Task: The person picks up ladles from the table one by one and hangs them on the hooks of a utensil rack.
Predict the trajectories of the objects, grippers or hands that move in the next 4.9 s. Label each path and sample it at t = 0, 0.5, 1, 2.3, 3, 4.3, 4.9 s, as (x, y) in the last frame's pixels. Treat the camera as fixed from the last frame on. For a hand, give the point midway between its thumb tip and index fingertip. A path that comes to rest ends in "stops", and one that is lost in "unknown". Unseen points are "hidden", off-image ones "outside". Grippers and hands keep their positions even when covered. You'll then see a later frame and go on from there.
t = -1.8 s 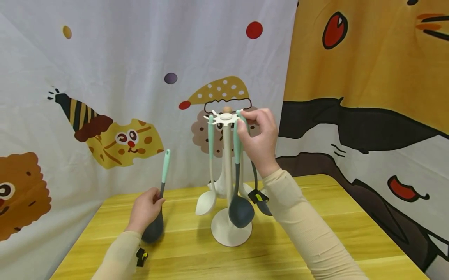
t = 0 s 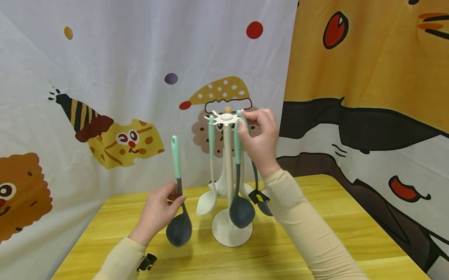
dark gray ladle with mint handle: (180, 190) (186, 189) (195, 186) (210, 180) (212, 180) (217, 179) (217, 178)
left hand: (184, 198) (190, 197) (200, 195) (214, 190) (216, 191) (221, 191) (221, 189)

